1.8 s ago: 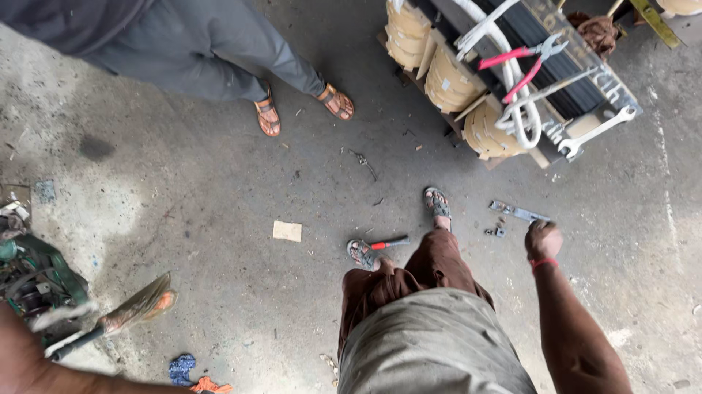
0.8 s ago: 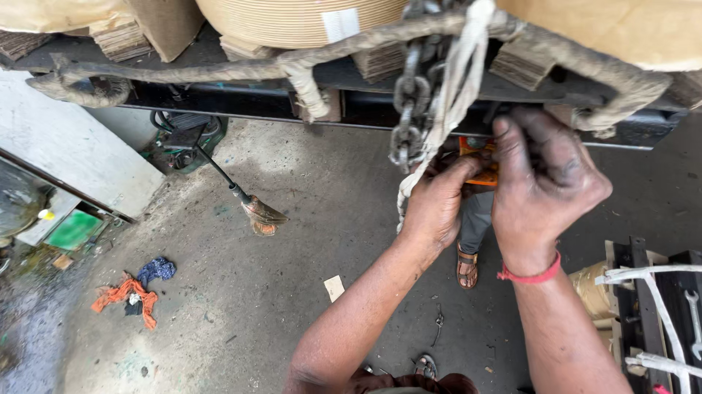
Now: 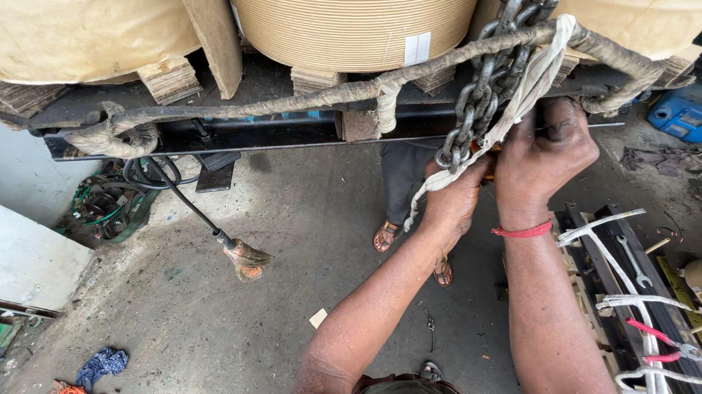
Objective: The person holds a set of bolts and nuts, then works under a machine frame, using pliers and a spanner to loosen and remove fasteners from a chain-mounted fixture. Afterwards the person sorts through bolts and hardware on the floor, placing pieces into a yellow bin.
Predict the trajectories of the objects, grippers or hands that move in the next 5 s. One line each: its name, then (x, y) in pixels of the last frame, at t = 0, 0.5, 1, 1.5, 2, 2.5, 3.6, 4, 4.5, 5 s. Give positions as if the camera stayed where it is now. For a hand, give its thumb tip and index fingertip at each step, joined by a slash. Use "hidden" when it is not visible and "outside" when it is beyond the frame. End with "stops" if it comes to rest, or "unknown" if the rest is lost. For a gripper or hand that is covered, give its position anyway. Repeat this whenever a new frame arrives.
orange metal plate with bolt: (489, 162) (487, 167) (479, 150) hidden hidden hidden hidden (500, 165) (506, 164) (499, 168)
left hand: (487, 157)/(487, 141) (492, 162)/(494, 147) (491, 160)/(492, 144) (494, 158)/(495, 138) (494, 153)/(490, 133) (479, 142)/(480, 135) (488, 148)/(491, 138) (500, 148)/(498, 141) (503, 146)/(499, 150) (504, 143)/(502, 151)
right hand: (531, 109)/(529, 119) (528, 111)/(532, 124) (525, 110)/(531, 126) (526, 106)/(532, 121) (526, 109)/(534, 118) (527, 100)/(531, 101) (523, 95)/(532, 115) (537, 104)/(533, 113) (530, 96)/(522, 113) (530, 101)/(547, 122)

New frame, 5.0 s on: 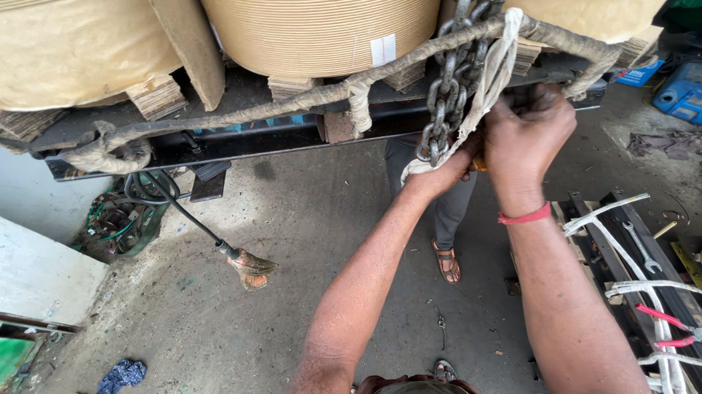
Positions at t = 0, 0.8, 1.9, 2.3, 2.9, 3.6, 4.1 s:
orange metal plate with bolt: (478, 160) (482, 158) (488, 159) (484, 167) (488, 155) (471, 161) (463, 158)
left hand: (480, 135)/(480, 143) (478, 139)/(473, 145) (482, 140)/(484, 121) (485, 141)/(485, 125) (487, 148)/(492, 141) (452, 153)/(471, 142) (450, 156)/(466, 147)
right hand: (497, 93)/(515, 111) (493, 95)/(496, 109) (496, 84)/(493, 97) (496, 89)/(507, 98) (565, 121)/(561, 114) (548, 194)/(544, 190) (540, 197)/(534, 190)

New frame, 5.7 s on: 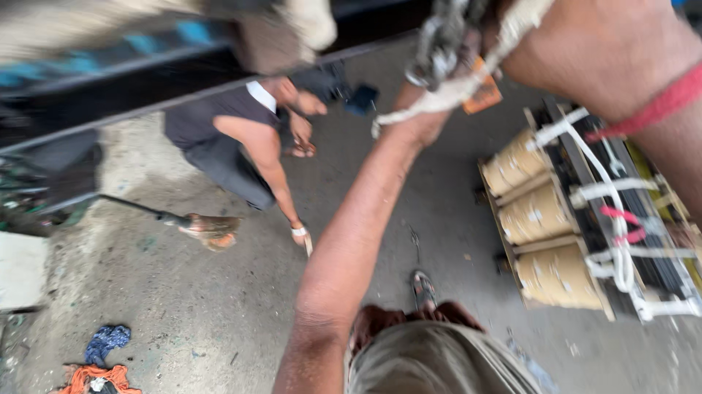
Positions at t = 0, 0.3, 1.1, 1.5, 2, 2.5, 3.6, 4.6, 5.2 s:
orange metal plate with bolt: (478, 90) (443, 94) (555, 29) stops
pink-handled pliers: (625, 224) (625, 224) (625, 224) (613, 226) (495, 274) (515, 235) (543, 117) (521, 110) (521, 123)
silver open-ended spanner: (614, 164) (614, 164) (614, 164) (614, 164) (616, 136) hidden (555, 221) (533, 216) (608, 40)
left hand: (472, 61)/(472, 48) (431, 63)/(431, 43) (340, 115)/(336, 94) (484, 255)/(486, 258) (502, 253)/(504, 252) (535, 269)/(516, 230) (555, 132)/(573, 87) (527, 112)/(549, 86) (527, 92)/(552, 104)

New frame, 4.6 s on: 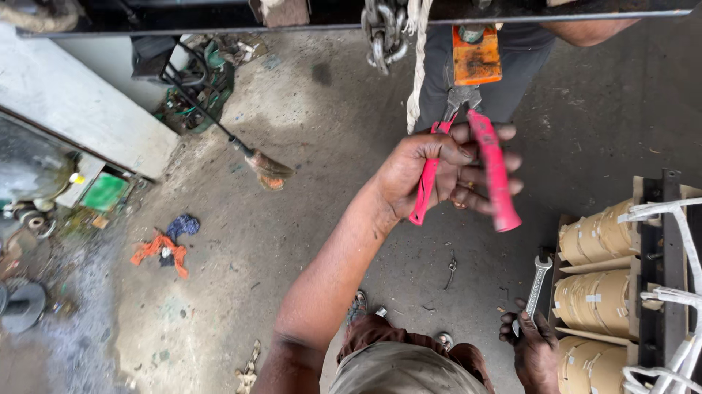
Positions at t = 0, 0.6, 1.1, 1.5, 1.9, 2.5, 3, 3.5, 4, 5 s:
pink-handled pliers: (463, 151) (451, 164) (451, 163) (463, 165) (467, 164) (474, 170) (476, 171) (483, 177) (491, 178) (497, 177)
silver open-ended spanner: (533, 293) (595, 106) (482, 60) (553, 38) (543, 62) (574, 45) (583, 41) (584, 44) (599, 51) (600, 48)
left hand: (460, 153)/(507, 137) (463, 132)/(487, 155) (466, 156)/(473, 153) (477, 155)/(477, 150) (477, 164)/(476, 158) (492, 160)/(485, 158) (492, 165)/(494, 160) (503, 166)/(496, 163) (513, 169)/(508, 159) (517, 167)/(513, 163)
right hand: (526, 313)/(518, 305) (617, 182)/(626, 154) (474, 117)/(489, 54) (583, 105)/(580, 78) (572, 148)/(571, 108) (604, 141)/(611, 112) (634, 93)/(627, 66) (616, 97)/(612, 72) (644, 101)/(626, 77) (635, 90)/(634, 75)

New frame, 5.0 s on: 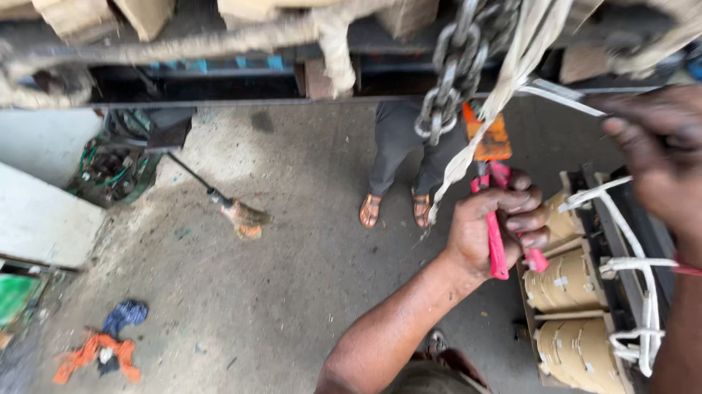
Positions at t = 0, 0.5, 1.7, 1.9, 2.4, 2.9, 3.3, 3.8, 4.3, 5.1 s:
pink-handled pliers: (501, 208) (508, 209) (501, 183) (519, 211) (519, 208) (520, 206) (508, 207) (507, 193) (509, 185) (526, 207)
silver open-ended spanner: (563, 97) (585, 102) (528, 117) (554, 123) (559, 117) (568, 120) (533, 121) (530, 121) (536, 115) (578, 113)
left hand: (520, 197)/(514, 194) (527, 201)/(521, 190) (540, 203)/(540, 190) (541, 203)/(535, 192) (533, 207)/(528, 197) (539, 202)/(528, 194) (537, 204)/(547, 206) (545, 200)/(544, 196) (550, 196)/(540, 184) (548, 193)/(536, 192)
right hand: (603, 129)/(599, 118) (632, 166)/(630, 153) (548, 194)/(555, 157) (583, 181)/(574, 156) (589, 181)/(587, 152) (608, 180)/(593, 155) (559, 208)/(572, 164) (542, 200)/(563, 150) (545, 183)/(563, 132) (619, 164)/(606, 136)

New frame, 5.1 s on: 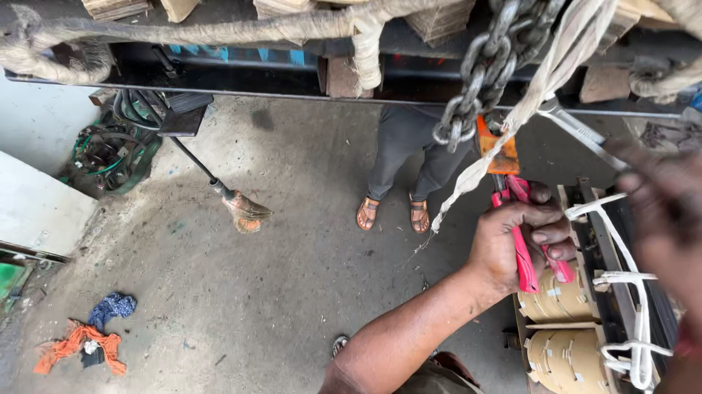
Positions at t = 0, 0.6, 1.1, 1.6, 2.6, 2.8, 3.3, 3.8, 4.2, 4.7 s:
pink-handled pliers: (523, 222) (527, 222) (530, 221) (531, 223) (537, 228) (538, 227) (541, 224) (540, 222) (535, 229) (541, 228)
silver open-ended spanner: (579, 131) (584, 113) (588, 115) (582, 117) (596, 126) (545, 158) (574, 134) (567, 135) (590, 122) (599, 134)
left hand: (546, 210)/(534, 208) (549, 214)/(535, 210) (551, 212)/(536, 208) (553, 213)/(538, 211) (562, 216)/(548, 211) (559, 229)/(562, 220) (570, 227)/(556, 220) (571, 221)/(564, 213) (562, 222)/(545, 217) (562, 220)/(548, 213)
right hand: (617, 184)/(606, 156) (622, 169)/(615, 147) (629, 159)/(609, 139) (632, 157)/(619, 141) (632, 192)/(625, 170) (560, 223)/(568, 169) (593, 199)/(597, 165) (590, 198)/(592, 152) (648, 161)/(631, 143) (638, 171)/(632, 151)

